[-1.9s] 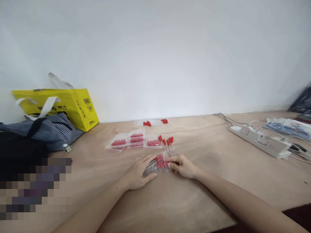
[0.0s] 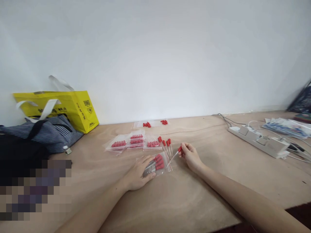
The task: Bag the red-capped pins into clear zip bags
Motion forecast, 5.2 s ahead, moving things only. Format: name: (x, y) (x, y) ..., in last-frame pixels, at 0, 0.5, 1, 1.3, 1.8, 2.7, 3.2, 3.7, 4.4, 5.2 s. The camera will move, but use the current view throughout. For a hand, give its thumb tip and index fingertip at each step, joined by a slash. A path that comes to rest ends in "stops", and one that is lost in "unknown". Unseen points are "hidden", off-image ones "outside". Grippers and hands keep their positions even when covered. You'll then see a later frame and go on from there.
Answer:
clear zip bag: (155, 165) (156, 165) (156, 164) (155, 165) (153, 165) (152, 167) (149, 165) (151, 163) (154, 157) (154, 157)
red-capped pin: (175, 155) (180, 153) (173, 158) (163, 168) (156, 168) hidden hidden hidden hidden hidden
left hand: (154, 173)/(156, 158) (154, 174)/(157, 158) (154, 173)/(156, 158) (154, 174)/(156, 158) (154, 174)/(155, 158) (144, 174)/(151, 161) (137, 164)/(146, 158) (149, 176)/(152, 159) (147, 169)/(153, 165) (144, 167)/(147, 166)
right hand: (182, 143)/(182, 147) (188, 142)/(188, 146) (179, 148)/(180, 151) (170, 166)/(171, 165) (163, 165)/(164, 165) (162, 174)/(166, 171) (156, 182)/(151, 180) (162, 165)/(159, 166) (163, 164)/(160, 165) (166, 160)/(163, 162)

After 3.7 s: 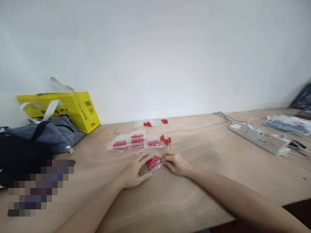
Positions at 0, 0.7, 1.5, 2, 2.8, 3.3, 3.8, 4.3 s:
clear zip bag: (152, 161) (154, 156) (155, 156) (154, 155) stops
left hand: (150, 174)/(153, 158) (148, 167)/(154, 163) (145, 165)/(148, 164) (144, 164)/(147, 164) (154, 165)/(157, 165) (151, 163)/(155, 163) (149, 161)/(152, 159) (148, 162)/(155, 161)
right hand: (163, 163)/(160, 164) (164, 162)/(161, 163) (167, 158)/(164, 161) (168, 159)/(165, 162) (160, 163)/(160, 164) (163, 159)/(160, 160) (164, 157)/(162, 158) (157, 160)/(154, 161)

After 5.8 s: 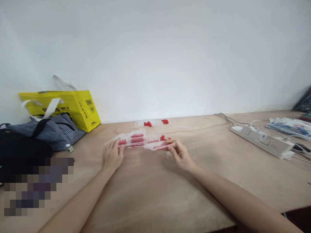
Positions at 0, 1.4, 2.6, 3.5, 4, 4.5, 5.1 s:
clear zip bag: (157, 144) (153, 140) stops
clear zip bag: hidden (146, 166) (151, 167) (151, 167) (151, 168) (151, 169) (153, 165)
zip bag of red-capped pins: (120, 140) (111, 145) stops
left hand: (122, 145)/(121, 139) (150, 201)/(154, 180) (159, 180)/(161, 161) (158, 181)/(162, 160) unknown
right hand: (169, 147)/(169, 150) (167, 162)/(164, 161) (168, 171)/(167, 169) (168, 170)/(165, 166) (168, 169)/(165, 167) (170, 185)/(163, 176) (168, 172)/(160, 158)

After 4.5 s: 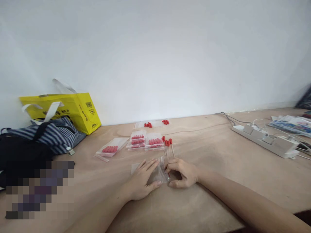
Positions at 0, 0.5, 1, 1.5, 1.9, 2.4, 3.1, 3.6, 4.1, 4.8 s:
clear zip bag: (153, 171) (154, 167) (153, 167) (153, 167) (153, 167) (159, 168) stops
red-capped pin: (172, 147) (172, 147) (175, 147) (178, 146) (164, 160) (159, 171) (158, 170) (158, 169) (159, 170) hidden
red-capped pin: (169, 148) (169, 148) (169, 148) (169, 148) (169, 148) (169, 148) (167, 150) (167, 147) (187, 154) (163, 172)
left hand: (160, 182)/(161, 161) (154, 175)/(155, 156) (156, 175)/(156, 157) (157, 175)/(157, 160) (157, 174)/(156, 157) (154, 179)/(156, 161) stops
right hand: (172, 187)/(165, 178) (169, 174)/(161, 160) unknown

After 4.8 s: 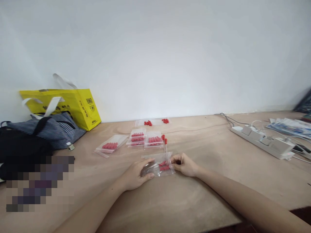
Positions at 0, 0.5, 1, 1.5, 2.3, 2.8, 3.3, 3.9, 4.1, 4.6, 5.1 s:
red-capped pin: (166, 147) (166, 146) (172, 145) (179, 153) (161, 164) hidden hidden hidden hidden hidden hidden
red-capped pin: (165, 143) (165, 143) (165, 143) (165, 143) (165, 143) (165, 143) (165, 142) (169, 145) (173, 147) (174, 142) (182, 148)
red-capped pin: (164, 144) (164, 144) (164, 144) (164, 144) (164, 144) (164, 144) (164, 142) (168, 146) (172, 148) (173, 146) (170, 151)
right hand: (168, 168)/(169, 169) (166, 141)/(168, 141) (171, 135)/(173, 138) (186, 141)/(186, 145) (166, 165)/(167, 162) (172, 144)/(172, 145) (162, 144)/(163, 137) (173, 147)/(170, 148) (176, 151)/(174, 151) (172, 145)/(173, 146) (180, 146)/(185, 136)

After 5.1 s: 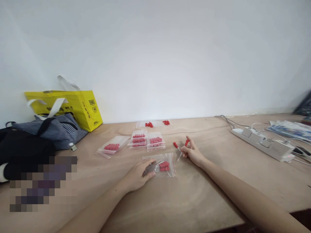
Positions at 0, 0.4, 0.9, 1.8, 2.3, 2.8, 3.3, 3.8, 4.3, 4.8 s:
red-capped pin: (183, 150) (180, 152) (168, 158) (162, 163) (159, 162) hidden hidden hidden hidden hidden
red-capped pin: (179, 150) (179, 150) (179, 150) (179, 150) (179, 150) (179, 150) (172, 152) (183, 149) (178, 148) (173, 152)
right hand: (181, 148)/(186, 137) (181, 146)/(183, 140) (175, 153)/(173, 151) (170, 159)/(170, 160) (171, 162)/(164, 159) (171, 166)/(162, 160) (170, 153)/(169, 148) (180, 143)/(177, 140) (181, 143)/(182, 140) (176, 148)/(179, 145)

